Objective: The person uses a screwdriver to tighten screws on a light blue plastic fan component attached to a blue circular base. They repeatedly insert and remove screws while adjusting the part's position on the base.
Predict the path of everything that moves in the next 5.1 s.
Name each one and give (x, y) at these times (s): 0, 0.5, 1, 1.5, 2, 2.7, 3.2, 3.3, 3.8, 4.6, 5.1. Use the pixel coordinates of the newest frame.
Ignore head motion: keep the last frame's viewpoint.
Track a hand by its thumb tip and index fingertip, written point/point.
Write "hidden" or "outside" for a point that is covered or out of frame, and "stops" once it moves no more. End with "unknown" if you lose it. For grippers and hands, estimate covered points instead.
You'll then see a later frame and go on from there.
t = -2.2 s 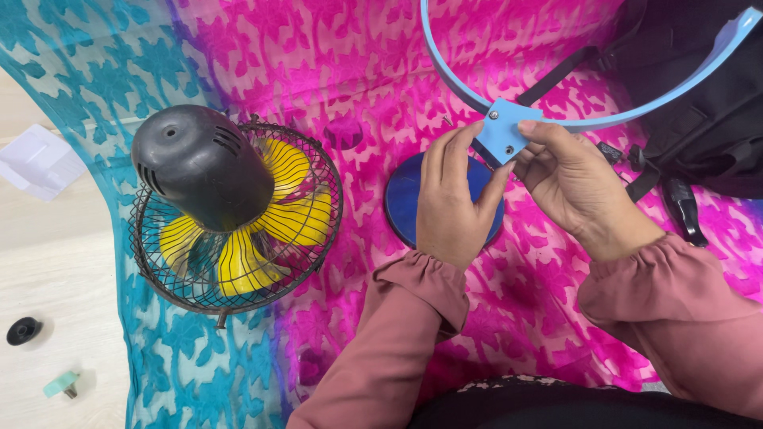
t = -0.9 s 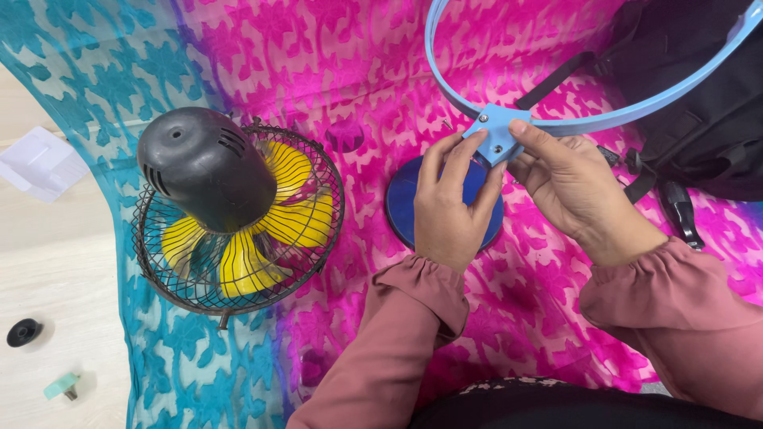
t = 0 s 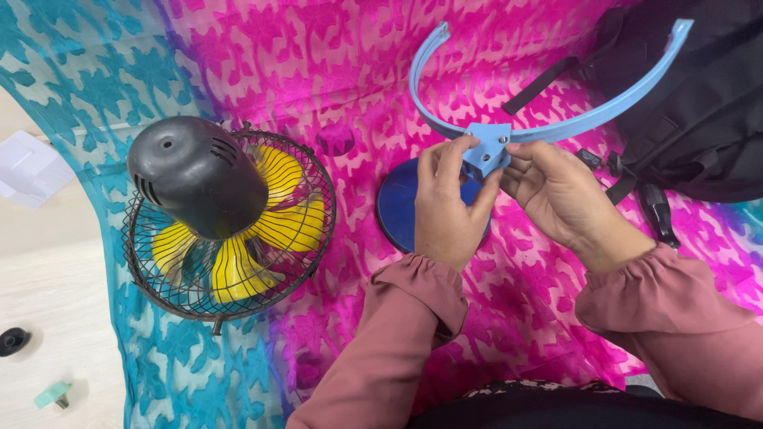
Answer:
light blue U-shaped fan bracket: (488, 145) (501, 136) (519, 123) (522, 128) (517, 130) (528, 130) (518, 133) (520, 133) (525, 127) (498, 91) (427, 157)
long silver screw: hidden hidden (529, 139) (525, 150) (517, 152) (533, 150) (526, 154) (525, 155) (542, 129) (573, 91) (546, 101)
left hand: (499, 172)/(473, 138) (502, 162)/(485, 120) (517, 159)/(505, 114) (516, 164)/(512, 121) (523, 165)/(506, 131) (526, 168)/(519, 123) (511, 170)/(513, 137) (512, 170)/(510, 140) (528, 154)/(514, 125) (497, 134)/(464, 103) (423, 180)/(400, 152)
right hand: (519, 148)/(499, 144) (529, 162)/(515, 153) (552, 140)/(542, 126) (541, 157)/(530, 144) (535, 155)/(523, 144) (546, 146)/(562, 123) (537, 160)/(552, 138) (540, 151)/(563, 130) (569, 127)/(583, 118) (603, 105)/(591, 91) (572, 115)/(562, 101)

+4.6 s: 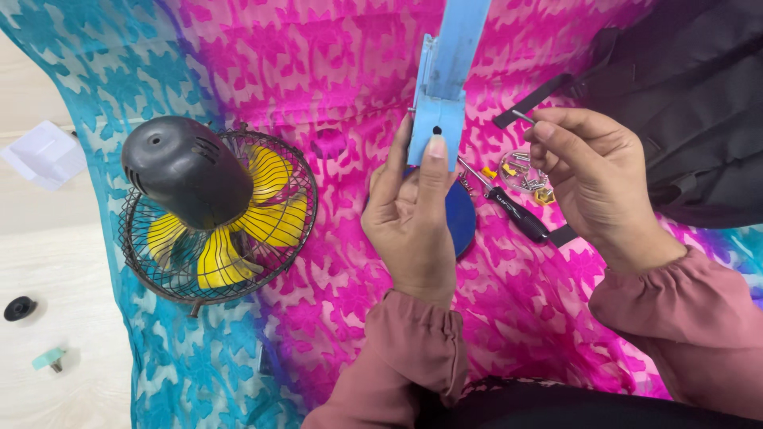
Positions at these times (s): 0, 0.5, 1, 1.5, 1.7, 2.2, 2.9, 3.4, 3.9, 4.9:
light blue U-shaped fan bracket: (438, 113) (381, 169) (397, 196) (437, 183) (453, 187) (496, 197) (472, 204) (412, 176) (406, 201) (409, 197)
long silver screw: (522, 116) (499, 123) (492, 133) (495, 145) (496, 149) (532, 155) (486, 150) (515, 160) (502, 174) (481, 197)
left hand: (433, 154)/(410, 122) (372, 191)/(360, 162) (390, 212)/(378, 181) (449, 208)/(423, 185) (431, 173)/(424, 155) (409, 114)/(416, 114) (492, 221)/(458, 183) (417, 182)/(420, 173) (408, 211)/(407, 204) (411, 208)/(409, 200)
right hand: (549, 131)/(539, 117) (523, 139)/(514, 125) (515, 142)/(498, 130) (483, 151)/(479, 145) (506, 155)/(502, 143) (561, 161)/(544, 155) (505, 167)/(492, 145) (534, 158)/(521, 156) (507, 221)/(503, 209) (494, 211)/(487, 199)

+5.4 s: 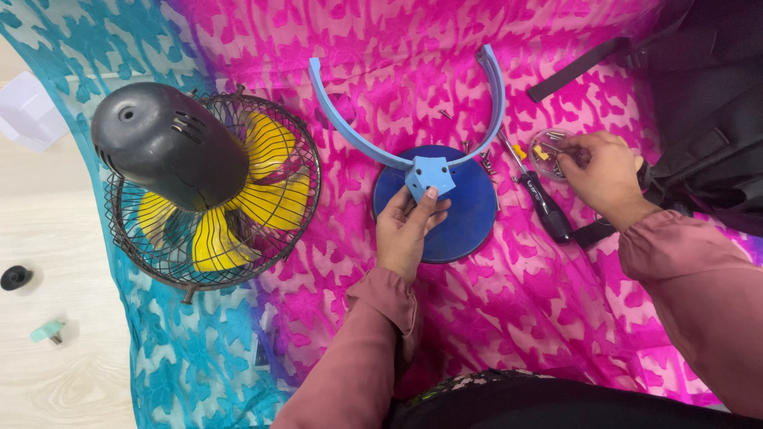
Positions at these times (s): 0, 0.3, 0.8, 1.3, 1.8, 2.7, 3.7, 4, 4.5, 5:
light blue U-shaped fan bracket: (429, 175) (430, 175) (432, 178) (429, 179) (429, 177) (427, 179) (436, 179) (438, 183) stops
silver screw: hidden hidden hidden hidden (546, 135) (428, 198) (438, 200) (442, 200) hidden hidden
left hand: (432, 191)/(431, 178) (433, 190)/(432, 177) (437, 198)/(430, 178) (433, 199)/(423, 182) (428, 197)/(420, 176) (429, 203)/(423, 176) (438, 205)/(424, 173) (444, 209)/(436, 181) stops
right hand: (560, 157)/(563, 143) (565, 145)/(563, 138) (547, 143)/(562, 138) (553, 151)/(561, 144) (560, 136)/(565, 131) (442, 200)/(434, 198) (449, 207)/(447, 197) (454, 202)/(450, 191) (446, 207)/(445, 196) (445, 206)/(477, 154)

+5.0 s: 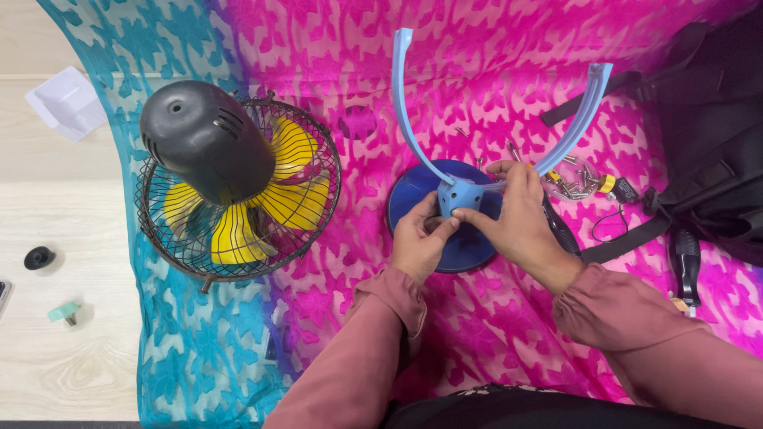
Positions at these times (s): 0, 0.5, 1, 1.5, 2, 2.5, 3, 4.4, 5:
light blue U-shaped fan bracket: (459, 195) (460, 199) (468, 196) (475, 196) (461, 191) (463, 193) (462, 196) (454, 188) (436, 186)
black-handled screwdriver: (556, 222) (556, 222) (556, 222) (556, 222) (556, 222) (556, 222) (556, 222) (565, 220) (603, 227)
silver screw: hidden hidden hidden hidden hidden hidden (465, 210) (444, 197) (429, 196)
left hand: (458, 219)/(451, 190) (457, 225)/(447, 191) (460, 218)/(457, 193) (460, 217)/(461, 199) (457, 214)/(457, 200) (462, 218)/(460, 201) (463, 221)/(465, 204) (447, 206)/(435, 180) (432, 203)/(417, 178)
right hand: (462, 214)/(496, 166) (462, 223)/(470, 177) (467, 219)/(477, 173) (466, 211)/(482, 173) (463, 210)/(468, 205) (465, 216)/(474, 209) (468, 211)/(479, 199) (561, 238)/(574, 219) (609, 205)/(583, 226)

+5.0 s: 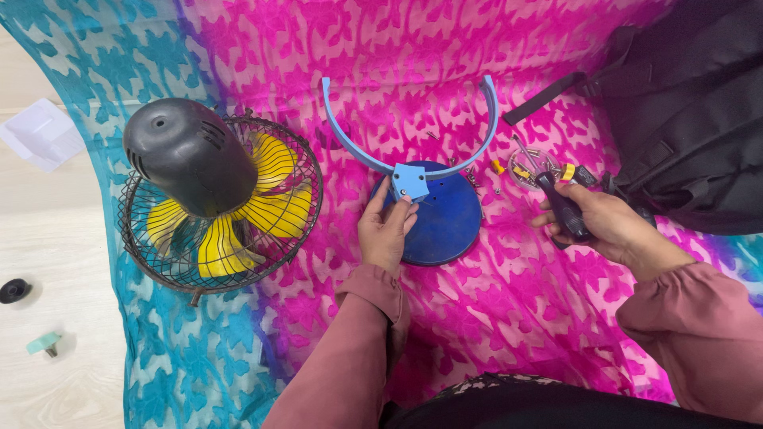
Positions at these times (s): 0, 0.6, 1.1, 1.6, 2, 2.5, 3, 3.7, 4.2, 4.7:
black-handled screwdriver: (557, 200) (553, 228) (557, 219) (559, 224) (546, 221) (542, 217) (559, 226) (529, 205) (493, 228) (481, 239)
right hand: (565, 187)/(545, 209) (531, 206)/(531, 207) (522, 175)/(520, 153) (519, 186)/(533, 126) (529, 171)/(516, 183) (500, 170)/(486, 185) (517, 179)/(490, 153) (505, 173)/(476, 188) (488, 236)/(470, 209) (472, 248)/(463, 219)

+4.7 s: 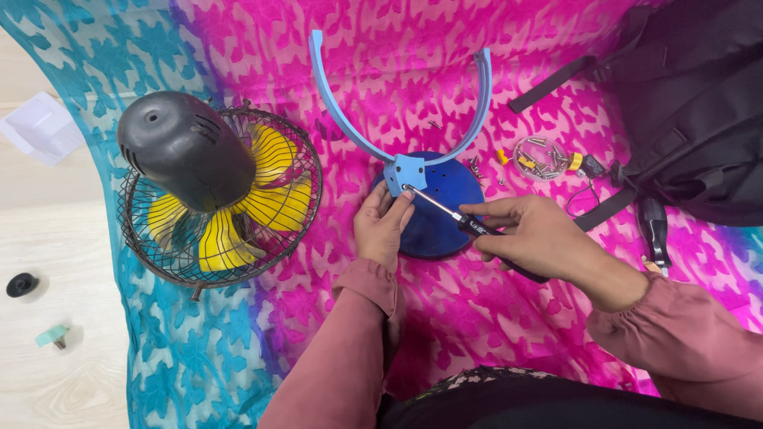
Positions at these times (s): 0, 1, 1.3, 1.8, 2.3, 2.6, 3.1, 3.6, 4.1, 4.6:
black-handled screwdriver: (482, 231) (492, 223) (499, 220) (490, 216) (482, 204) (485, 203) (483, 209) (489, 215) (486, 216) (478, 223)
right hand: (473, 241)/(463, 211) (483, 227)/(462, 206) (496, 203)/(474, 218) (498, 225)/(465, 211) (495, 200)/(487, 197) (502, 225)/(476, 193) (502, 230)/(481, 192) (505, 217)/(494, 232) (498, 231)/(507, 216) (487, 250)/(480, 210)

